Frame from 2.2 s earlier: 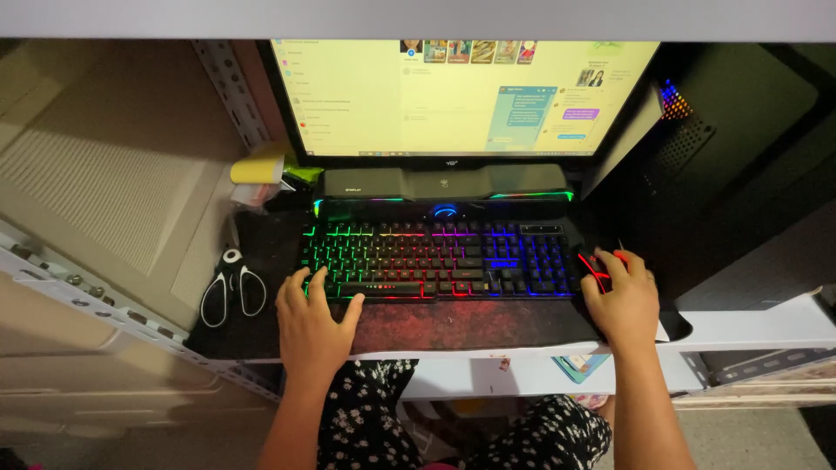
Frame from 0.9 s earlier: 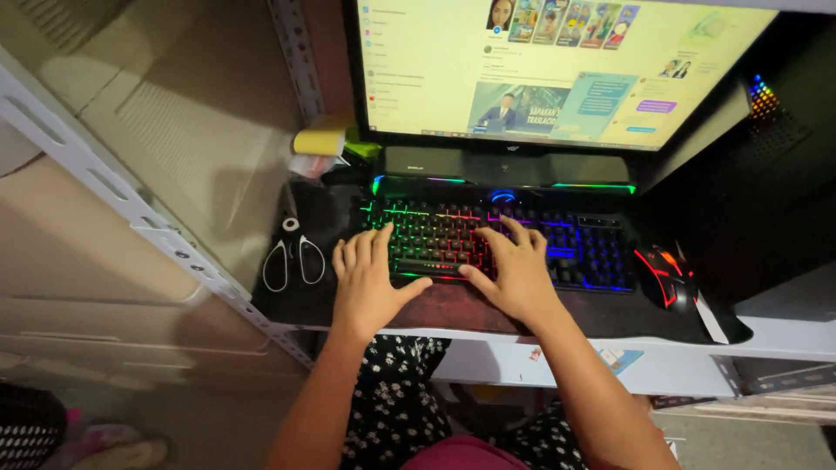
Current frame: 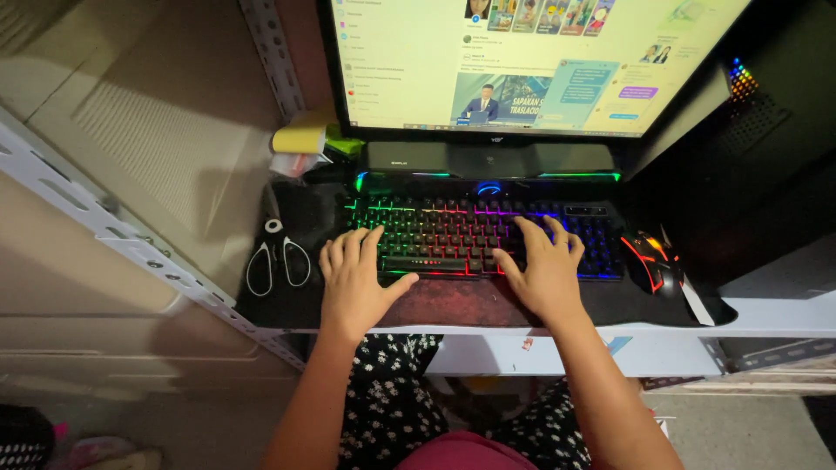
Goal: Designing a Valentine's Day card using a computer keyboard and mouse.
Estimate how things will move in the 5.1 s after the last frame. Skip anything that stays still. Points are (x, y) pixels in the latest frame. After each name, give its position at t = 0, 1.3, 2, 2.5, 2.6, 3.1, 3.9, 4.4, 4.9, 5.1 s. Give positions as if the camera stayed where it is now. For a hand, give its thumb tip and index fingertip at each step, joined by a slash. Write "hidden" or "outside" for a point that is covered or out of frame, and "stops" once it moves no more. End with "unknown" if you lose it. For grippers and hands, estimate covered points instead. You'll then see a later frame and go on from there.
right hand: (496, 252)/(518, 222) (459, 263)/(456, 241) (503, 255)/(501, 241) (497, 260)/(504, 246) (496, 260)/(503, 246) (492, 263)/(501, 248) (491, 265)/(501, 251) (492, 265)/(501, 251) (491, 267)/(501, 252) (486, 266)/(493, 251)

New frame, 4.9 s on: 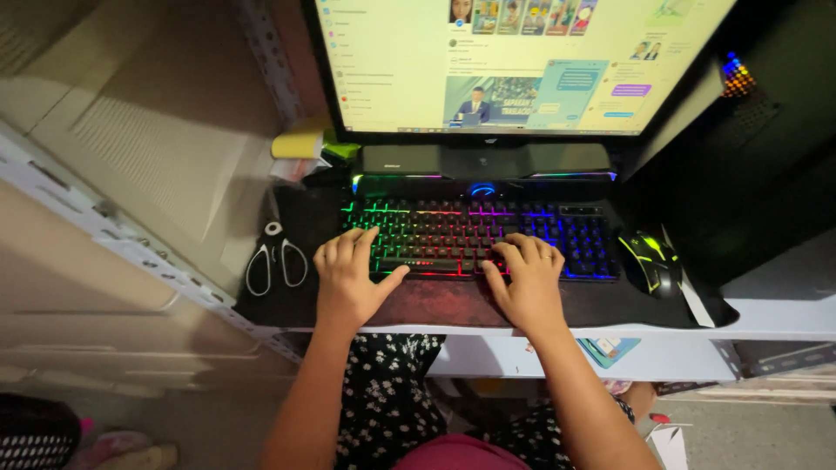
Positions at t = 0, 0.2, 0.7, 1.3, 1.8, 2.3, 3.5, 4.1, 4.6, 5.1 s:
black gaming mouse with LED lights: (649, 264) (649, 264) (649, 264) (649, 264) (649, 264) (649, 264) (646, 247) (642, 248) (641, 245) (648, 247)
left hand: (405, 271)/(376, 231) (402, 264)/(371, 232) (398, 263)/(377, 227) (391, 256)/(374, 221) (393, 260)/(379, 227) (395, 260)/(373, 229) (397, 253)/(365, 218) stops
right hand: (484, 265)/(494, 250) (479, 263)/(485, 249) (458, 243)/(442, 218) (447, 260)/(437, 253) (426, 254)/(420, 240) (533, 252)/(531, 238) (623, 248)/(634, 223) (626, 251)/(632, 225) (629, 252)/(638, 223) (630, 245)/(643, 223)

